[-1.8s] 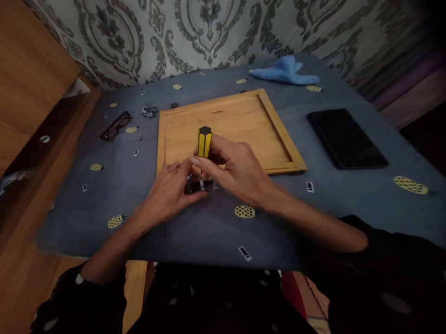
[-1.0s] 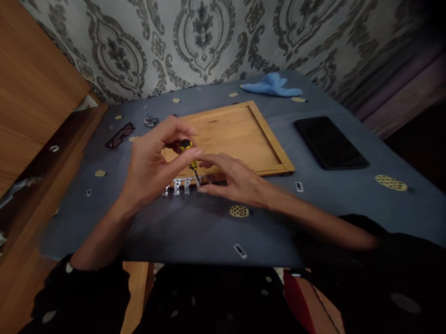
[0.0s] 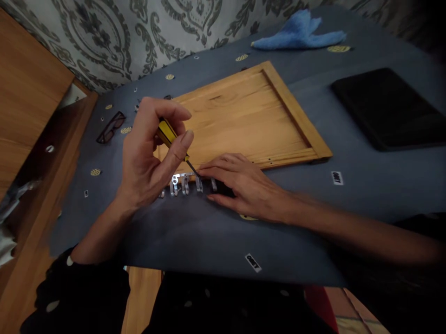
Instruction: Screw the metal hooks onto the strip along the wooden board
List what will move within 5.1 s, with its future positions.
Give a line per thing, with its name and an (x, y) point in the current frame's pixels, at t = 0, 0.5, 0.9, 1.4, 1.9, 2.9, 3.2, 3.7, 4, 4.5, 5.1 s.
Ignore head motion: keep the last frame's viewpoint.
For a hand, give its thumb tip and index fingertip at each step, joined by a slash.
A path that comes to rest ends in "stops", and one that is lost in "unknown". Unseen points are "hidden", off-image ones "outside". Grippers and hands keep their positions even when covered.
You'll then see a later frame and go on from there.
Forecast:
yellow and black screwdriver: (176, 146) (175, 144) (175, 143) (163, 143) (170, 146) (171, 144) (166, 146) (159, 142) (167, 145) (170, 149) (166, 152)
left hand: (193, 131)/(192, 121) (205, 142)/(206, 94) (200, 154)/(195, 112) (184, 157)/(179, 92) (189, 158)/(189, 99) (191, 149)/(194, 122) (182, 146)/(190, 123) (171, 145)/(179, 99) (177, 149)/(196, 102) (186, 153)/(198, 123) (180, 156)/(193, 123)
right hand: (207, 194)/(195, 176) (209, 193)/(195, 178) (209, 193)/(195, 177) (209, 193)/(196, 178) (208, 192)/(196, 178) (210, 194)/(195, 163) (214, 193)/(197, 156) (216, 192)/(197, 155) (216, 192)/(195, 157) (216, 192)/(194, 160) (211, 195)/(195, 175)

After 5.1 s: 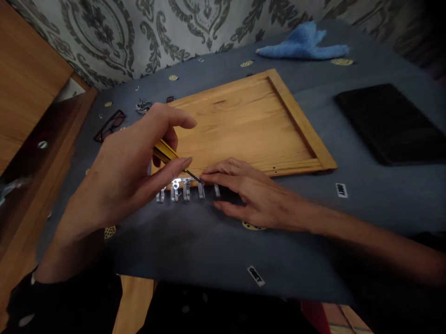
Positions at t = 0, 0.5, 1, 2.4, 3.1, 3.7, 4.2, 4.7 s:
yellow and black screwdriver: (171, 157) (169, 158) (170, 157) (182, 152) (178, 153) (181, 155) (184, 153) (185, 152)
left hand: (186, 161)/(204, 128) (183, 161)/(198, 129) (180, 160)/(197, 127) (192, 162)/(201, 116) (190, 163)/(206, 105) (197, 160)/(212, 122) (197, 163)/(204, 121) (194, 161)/(207, 120)
right hand: (213, 202)/(197, 180) (201, 197)/(197, 181) (199, 197)/(197, 183) (205, 199)/(200, 184) stops

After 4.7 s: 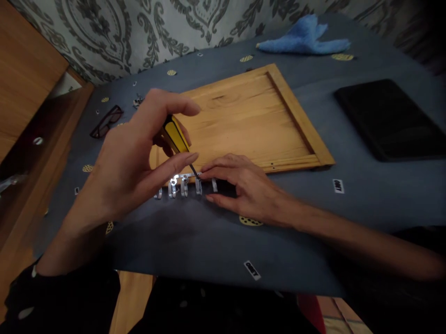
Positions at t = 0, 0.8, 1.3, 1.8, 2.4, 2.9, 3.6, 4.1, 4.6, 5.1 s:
yellow and black screwdriver: (181, 146) (164, 139) (176, 145) (180, 150) (183, 154) (180, 151) (178, 150) (178, 148) (180, 152) (182, 156)
left hand: (191, 155)/(204, 112) (176, 144)/(188, 90) (183, 155)/(195, 109) (197, 157)/(205, 127) (200, 163)/(213, 128) (187, 157)/(205, 118) (200, 158)/(199, 116) (191, 155)/(207, 110) (194, 154)/(201, 118) (187, 160)/(203, 116)

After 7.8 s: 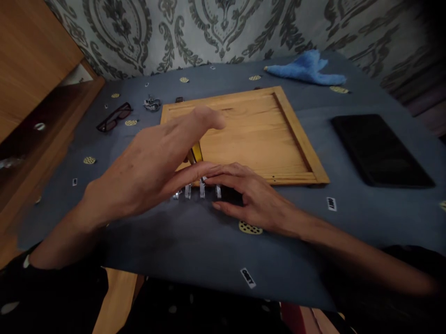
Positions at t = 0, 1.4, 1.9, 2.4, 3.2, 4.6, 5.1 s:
yellow and black screwdriver: (197, 155) (207, 154) (202, 152) (200, 153) (198, 148) (202, 152) (193, 154)
left hand: (211, 161)/(220, 131) (223, 161)/(225, 146) (210, 160)/(219, 136) (212, 162)/(223, 136) (214, 154)/(218, 134) (255, 121)/(245, 154) (236, 133)/(236, 150)

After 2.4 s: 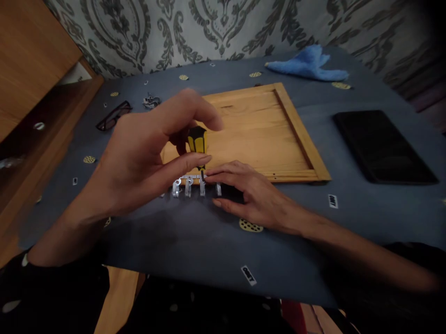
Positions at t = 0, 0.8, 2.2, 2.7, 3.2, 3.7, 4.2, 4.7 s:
yellow and black screwdriver: (199, 150) (198, 145) (202, 149) (192, 151) (183, 153) (191, 159) stops
left hand: (212, 159)/(223, 132) (213, 151)/(218, 130) (255, 116)/(245, 150) (236, 129)/(237, 146) (201, 106)/(214, 122) (214, 119)/(225, 134) (219, 100)/(227, 106) (221, 99)/(235, 101)

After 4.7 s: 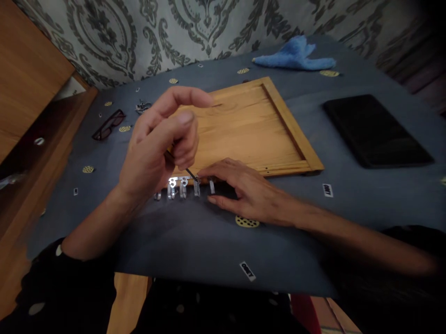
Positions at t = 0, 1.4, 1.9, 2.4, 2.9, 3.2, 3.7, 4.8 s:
yellow and black screwdriver: (175, 159) (185, 158) (179, 151) (187, 161) (174, 154) (176, 155) (186, 156) (178, 153)
left hand: (196, 103)/(209, 103) (213, 88)/(232, 148) (198, 88)/(208, 125) (220, 116)/(235, 146) (192, 107)/(213, 126) (196, 108)/(213, 127) (205, 93)/(214, 105) (207, 147)/(208, 130)

